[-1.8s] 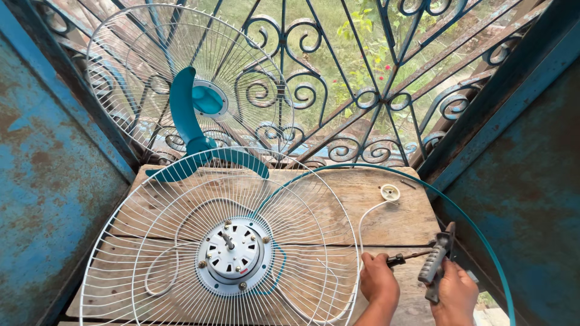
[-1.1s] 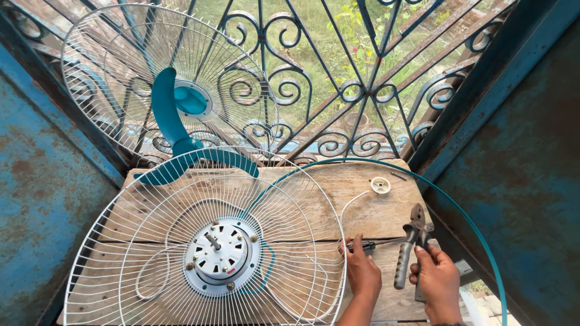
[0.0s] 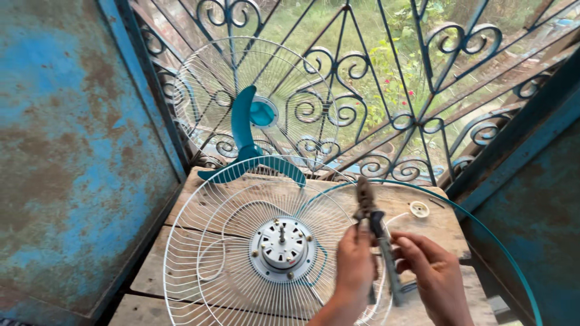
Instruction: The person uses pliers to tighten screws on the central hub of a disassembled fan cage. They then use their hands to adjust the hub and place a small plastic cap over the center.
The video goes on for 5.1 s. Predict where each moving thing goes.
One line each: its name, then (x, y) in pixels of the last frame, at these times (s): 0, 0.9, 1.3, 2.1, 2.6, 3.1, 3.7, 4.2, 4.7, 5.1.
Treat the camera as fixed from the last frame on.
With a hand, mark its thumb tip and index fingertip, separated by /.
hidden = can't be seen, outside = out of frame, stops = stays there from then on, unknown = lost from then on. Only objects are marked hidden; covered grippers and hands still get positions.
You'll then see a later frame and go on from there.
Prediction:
grey-handled pliers: (372, 226) (327, 252) (326, 258) (333, 282) (311, 294) (317, 252) (319, 244) (308, 236) (305, 238) (303, 241)
black-handled screwdriver: (406, 288) (447, 292) (424, 277) (435, 286) hidden hidden hidden hidden hidden hidden
left hand: (364, 225)/(376, 232) (317, 252)/(322, 263) (315, 261)/(319, 272) (324, 292)/(324, 305) (309, 285)/(317, 294) (301, 267)/(306, 234) (316, 261)/(311, 238) (308, 252)/(300, 227) (305, 259)/(301, 233) (303, 263)/(298, 240)
right hand: (406, 246)/(394, 238) (440, 301)/(452, 293) (437, 279)/(429, 275) (362, 301)/(352, 285) (320, 311)/(319, 302) (323, 257)/(323, 246) (335, 233)/(336, 227) (324, 209)/(314, 212) (322, 210)/(310, 218) (322, 215)/(309, 223)

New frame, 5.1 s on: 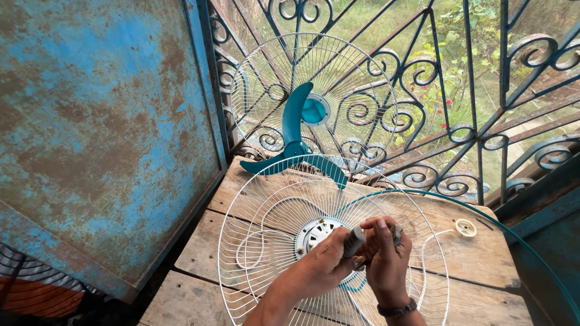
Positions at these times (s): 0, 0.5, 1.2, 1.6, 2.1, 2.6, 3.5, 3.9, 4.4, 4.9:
grey-handled pliers: (361, 245) (358, 249) (359, 250) (352, 250) (357, 250) (363, 247) (351, 251) (356, 247) (347, 252) (356, 232)
left hand: (359, 267)/(357, 243) (360, 268)/(357, 250) (369, 271)/(350, 227) (367, 271)/(345, 226) (364, 285)/(376, 257) (367, 269)/(369, 263) (349, 291)/(355, 235) (367, 289)/(357, 238) (363, 285)/(354, 245) (367, 264)/(353, 237)
right hand: (383, 221)/(367, 227) (383, 231)/(369, 238) (374, 261)/(341, 211) (357, 245)/(355, 231) (364, 246)/(375, 238) (327, 241)/(387, 211) (348, 270)/(362, 220) (355, 255)/(365, 204) (351, 252)/(328, 240) (332, 250)/(369, 197)

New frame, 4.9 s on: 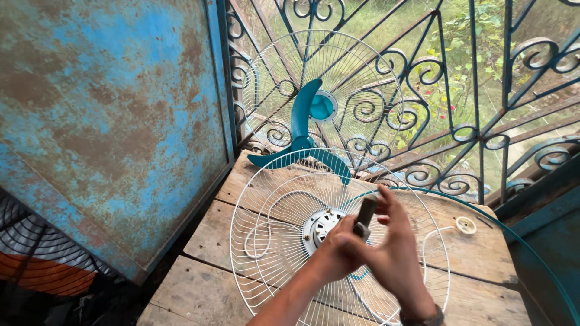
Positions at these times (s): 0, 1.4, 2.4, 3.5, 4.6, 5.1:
grey-handled pliers: (363, 222) (369, 235) (368, 235) (367, 229) (375, 230) (363, 230)
left hand: (372, 253)/(360, 228) (379, 233)/(364, 221) (381, 235)/(364, 224) (376, 275)/(370, 222) (376, 252)/(371, 229) (371, 270)/(369, 228)
right hand: (341, 235)/(378, 188) (414, 197)/(401, 219) (407, 195)/(399, 215) (361, 248)/(362, 190) (362, 223)/(394, 186) (368, 246)/(359, 200)

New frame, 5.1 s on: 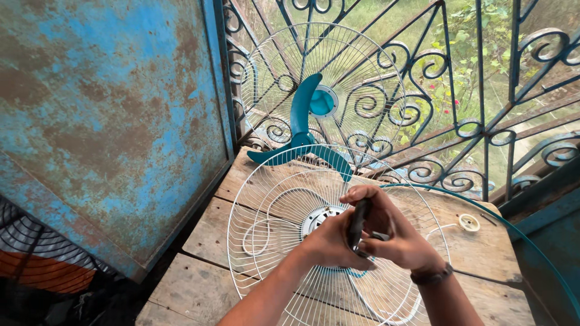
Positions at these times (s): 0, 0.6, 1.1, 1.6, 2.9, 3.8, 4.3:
grey-handled pliers: (360, 228) (371, 229) (372, 228) (361, 235) (367, 235) (364, 230) (360, 240)
left hand: (368, 269)/(367, 226) (387, 249)/(370, 224) (385, 235)/(380, 233) (371, 229)/(361, 231) (373, 259)/(381, 237) (389, 257)/(365, 209) (377, 275)/(381, 224)
right hand: (363, 246)/(354, 198) (397, 198)/(379, 202) (409, 191)/(389, 201) (420, 191)/(401, 204) (341, 237)/(386, 188) (369, 219)/(359, 206) (368, 242)/(350, 224)

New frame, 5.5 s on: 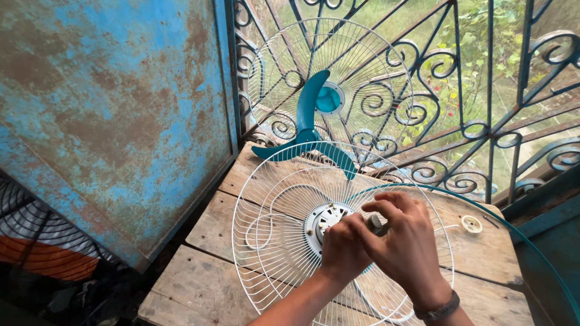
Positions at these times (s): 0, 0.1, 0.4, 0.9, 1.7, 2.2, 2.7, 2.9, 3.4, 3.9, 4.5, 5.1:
grey-handled pliers: (375, 226) (375, 227) (367, 227) (373, 230) (358, 230) (329, 216) (289, 235) (290, 235) (300, 226) (400, 183) (387, 198) (384, 197)
left hand: (382, 234)/(365, 231) (379, 233)/(364, 230) (379, 264)/(373, 207) (390, 264)/(371, 223) (373, 263)/(375, 229) (343, 204)/(344, 193) (293, 201)/(295, 208) (293, 201)/(296, 208) (302, 193)/(302, 197) (424, 192)/(411, 181) (406, 203)/(394, 200) (403, 206)/(387, 197)
right hand: (357, 226)/(368, 208) (359, 223)/(370, 209) (367, 241)/(360, 216) (378, 216)/(373, 205) (364, 238)/(355, 215) (390, 212)/(382, 212) (337, 259)/(348, 263) (337, 259)/(349, 262) (344, 264)/(342, 252) (426, 167)/(426, 164) (437, 162)/(425, 190) (429, 164)/(412, 188)

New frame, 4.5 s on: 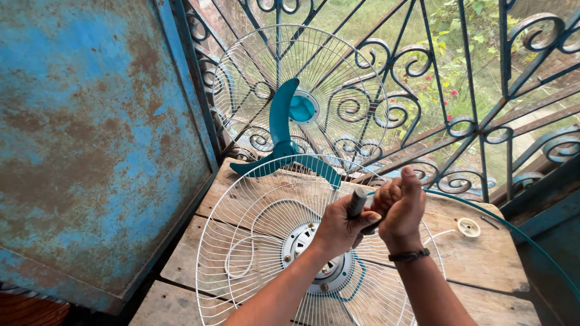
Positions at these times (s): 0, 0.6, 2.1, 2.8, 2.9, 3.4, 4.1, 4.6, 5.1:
grey-handled pliers: (362, 213) (359, 212) (356, 206) (354, 208) (351, 205) (348, 206) (362, 211) (360, 212) (360, 217)
left hand: (380, 218)/(371, 213) (378, 222)/(364, 210) (376, 236)/(342, 206) (370, 223)/(371, 216) (368, 223)/(367, 212) (365, 240)/(359, 199) (363, 240)/(365, 221) (370, 231)/(373, 211) (371, 237)/(379, 209)
right hand: (409, 170)/(401, 200) (402, 173)/(388, 199) (356, 189)/(353, 166) (342, 193)/(366, 158) (340, 192)/(366, 162) (352, 214)/(342, 176) (368, 171)/(356, 174) (395, 149)/(378, 165) (394, 159)/(383, 175)

